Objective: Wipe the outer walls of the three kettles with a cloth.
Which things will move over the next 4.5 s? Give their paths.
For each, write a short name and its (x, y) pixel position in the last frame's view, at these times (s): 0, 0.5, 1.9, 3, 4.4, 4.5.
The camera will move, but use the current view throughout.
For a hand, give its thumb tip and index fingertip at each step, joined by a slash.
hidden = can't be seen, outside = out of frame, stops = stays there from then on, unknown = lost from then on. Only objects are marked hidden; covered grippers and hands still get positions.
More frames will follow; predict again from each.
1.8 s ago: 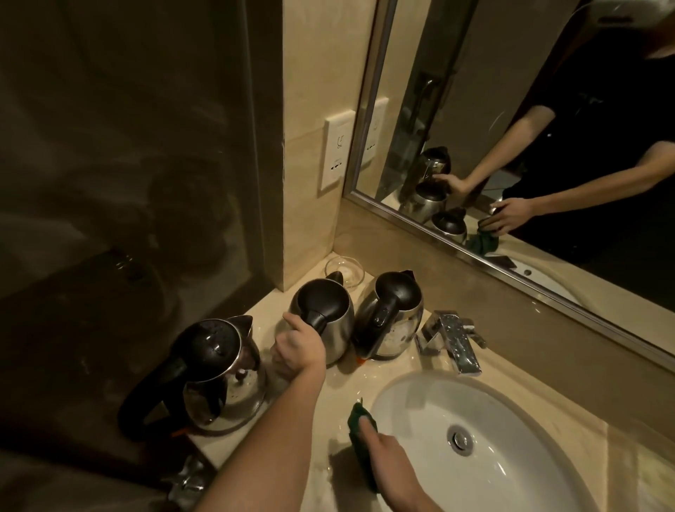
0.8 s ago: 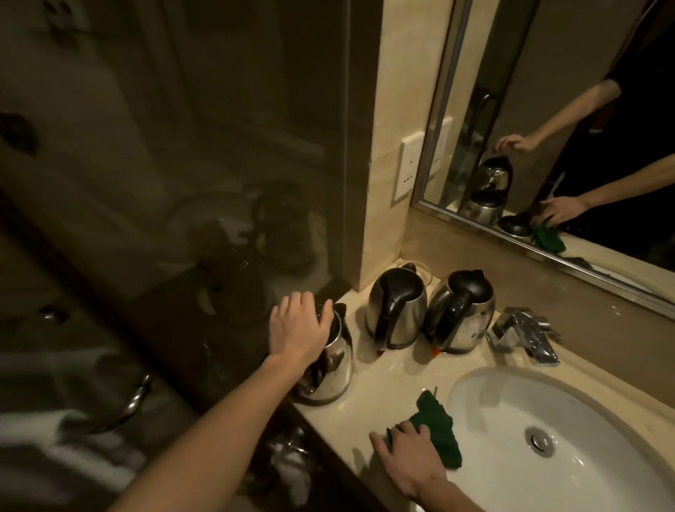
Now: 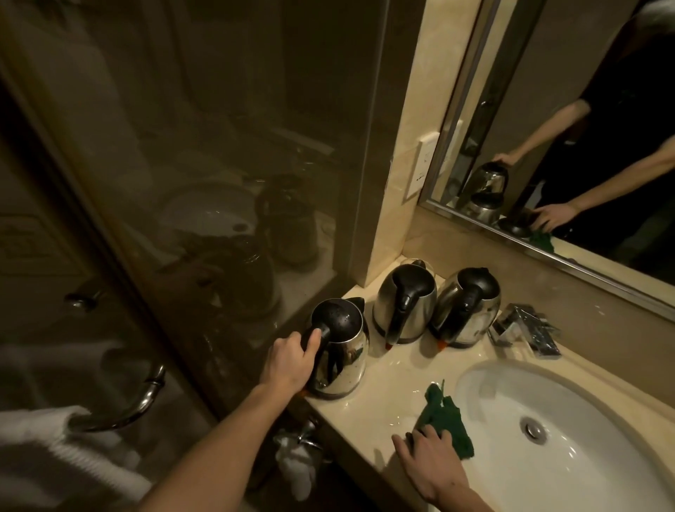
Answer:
shiny steel kettle with black lid: (335, 346) (378, 366) (403, 371) (403, 370) (394, 377) (393, 376)
green cloth: (444, 420) (442, 406) (447, 415) (455, 397) (439, 384) (437, 389)
left hand: (314, 328)/(305, 348) (364, 353)/(351, 365) (373, 350)/(377, 381) (374, 352)/(380, 385) (362, 349)/(366, 386) (361, 348)/(362, 384)
right hand: (399, 433)/(403, 445) (433, 402)/(426, 441) (441, 389)/(423, 389) (448, 369)/(423, 367) (455, 345)/(421, 357) (456, 352)/(419, 368)

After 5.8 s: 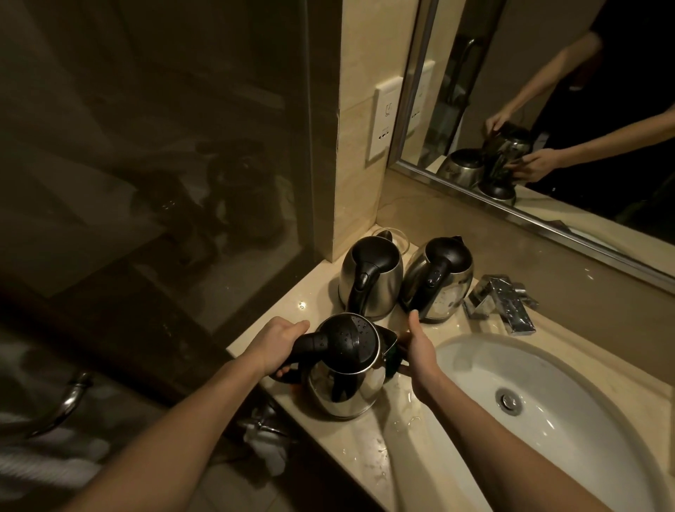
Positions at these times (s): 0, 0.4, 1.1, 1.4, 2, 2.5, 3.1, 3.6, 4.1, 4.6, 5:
shiny steel kettle with black lid: (347, 364) (355, 380) (356, 376) (356, 374) (356, 375) (354, 378) (340, 393) stops
green cloth: (395, 358) (402, 368) (391, 338) (386, 331) (389, 335) (397, 360) (392, 349) (398, 362) (377, 357) (377, 356) (393, 358)
left hand: (306, 318)/(299, 348) (312, 321)/(296, 343) (314, 315)/(299, 337) (314, 315)/(299, 338) (314, 316)/(297, 338) (324, 309)/(304, 329) (285, 297)/(262, 313) (276, 300)/(253, 313) (273, 298)/(250, 311) (266, 300)/(242, 314) (271, 299)/(247, 312)
right hand: (414, 314)/(384, 336) (436, 330)/(392, 350) (416, 306)/(376, 333) (390, 291)/(361, 327) (387, 302)/(363, 328) (377, 311)/(365, 335) (369, 397)/(365, 368) (367, 432)/(374, 400) (320, 423)/(333, 376) (309, 420)/(335, 378) (341, 409)/(365, 370)

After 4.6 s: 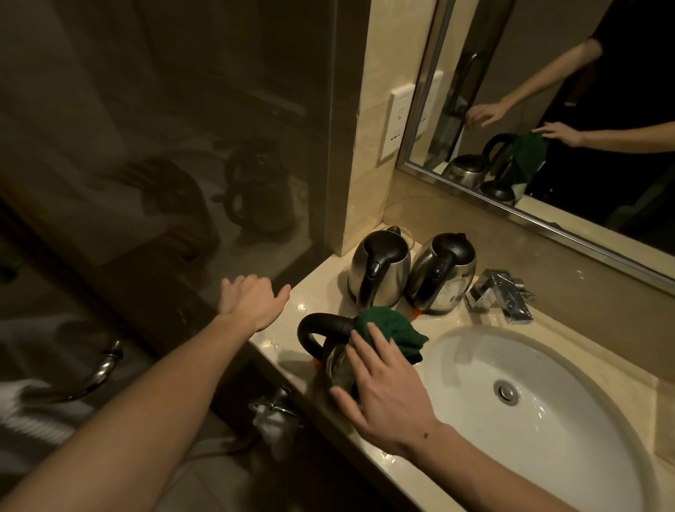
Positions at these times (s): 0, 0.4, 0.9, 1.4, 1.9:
green cloth: (392, 330) (406, 332) (415, 341) (437, 367) (418, 426)
left hand: (287, 282)/(263, 296) (292, 282)/(267, 294) (314, 281)/(289, 297) (317, 282)/(291, 294) (317, 289)/(294, 298)
right hand: (332, 383)/(352, 351) (360, 375)/(379, 345) (368, 379)/(386, 355) (424, 379)/(438, 353) (381, 434)/(389, 433)

